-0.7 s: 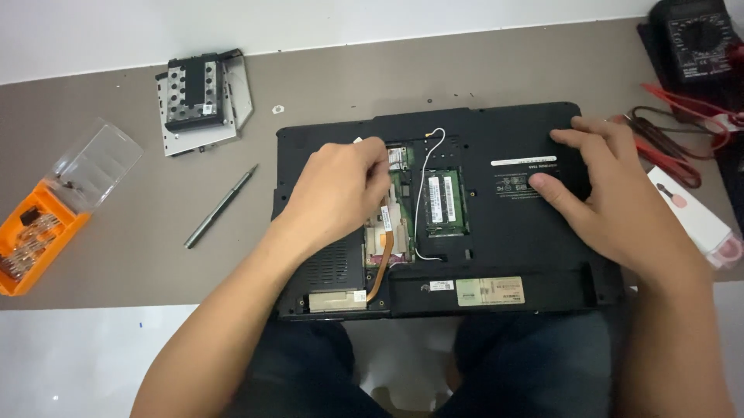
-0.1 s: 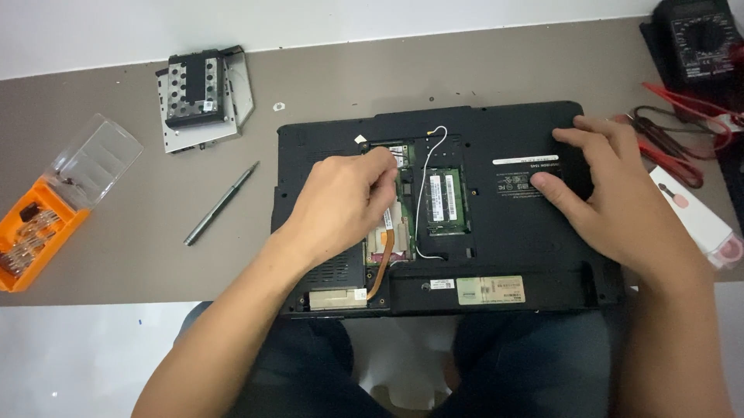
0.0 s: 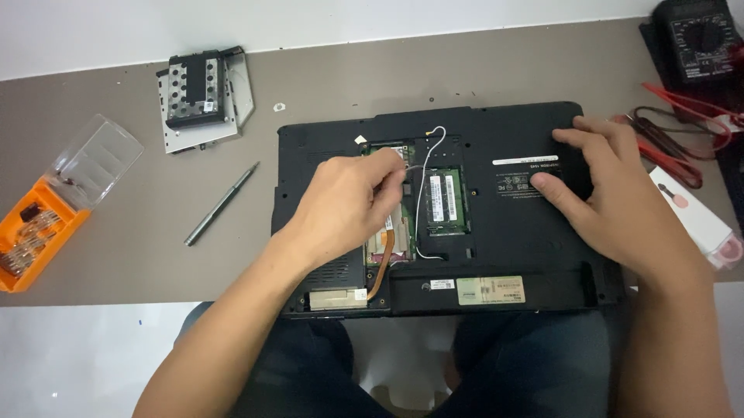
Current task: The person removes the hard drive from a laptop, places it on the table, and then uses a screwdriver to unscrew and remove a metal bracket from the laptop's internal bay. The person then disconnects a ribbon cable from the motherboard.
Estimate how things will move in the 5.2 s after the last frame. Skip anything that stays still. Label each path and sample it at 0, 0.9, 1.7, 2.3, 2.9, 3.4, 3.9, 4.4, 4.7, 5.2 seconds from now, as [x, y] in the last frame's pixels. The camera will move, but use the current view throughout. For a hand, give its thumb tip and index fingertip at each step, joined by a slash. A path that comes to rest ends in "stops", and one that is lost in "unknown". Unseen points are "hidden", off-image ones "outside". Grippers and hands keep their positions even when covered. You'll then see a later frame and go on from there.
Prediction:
thin white antenna wire: [421, 190] [421, 190] [421, 190] [440, 192] [472, 208] [389, 201] [414, 203] [396, 200] [399, 200] [404, 207]
thin black antenna wire: [412, 167] [399, 227] [401, 226] [414, 232] [425, 241] [401, 250] [397, 216] [395, 213] [397, 214] [390, 234]
left hand: [389, 180]/[381, 192] [382, 238]/[377, 251] [387, 235]/[380, 250] [399, 236]/[385, 254] [414, 244]/[405, 263] [389, 257]/[380, 274] [380, 255]/[378, 258] [388, 249]/[386, 264] [395, 240]/[382, 260] [385, 260]/[390, 274]

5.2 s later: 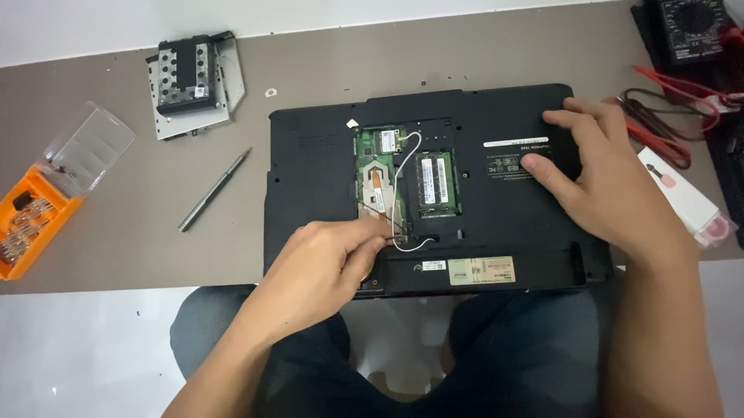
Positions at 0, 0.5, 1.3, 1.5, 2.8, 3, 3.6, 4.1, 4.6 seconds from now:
thin black antenna wire: [382, 216] [388, 202] hidden hidden [385, 199] stops
left hand: [377, 241]/[382, 254] [374, 218]/[375, 233] [394, 226]/[387, 242] [394, 202]/[397, 216] [325, 325]/[265, 218] [323, 314]/[262, 223] [320, 312]/[266, 233] [311, 313]/[258, 231] [324, 310]/[277, 254]
right hand: [531, 163]/[549, 115] [530, 165]/[549, 114] [532, 165]/[550, 117] [531, 164]/[551, 115] [567, 264]/[591, 227] [558, 282]/[594, 235] [575, 300]/[594, 232] [559, 300]/[587, 249] [562, 303]/[587, 250]

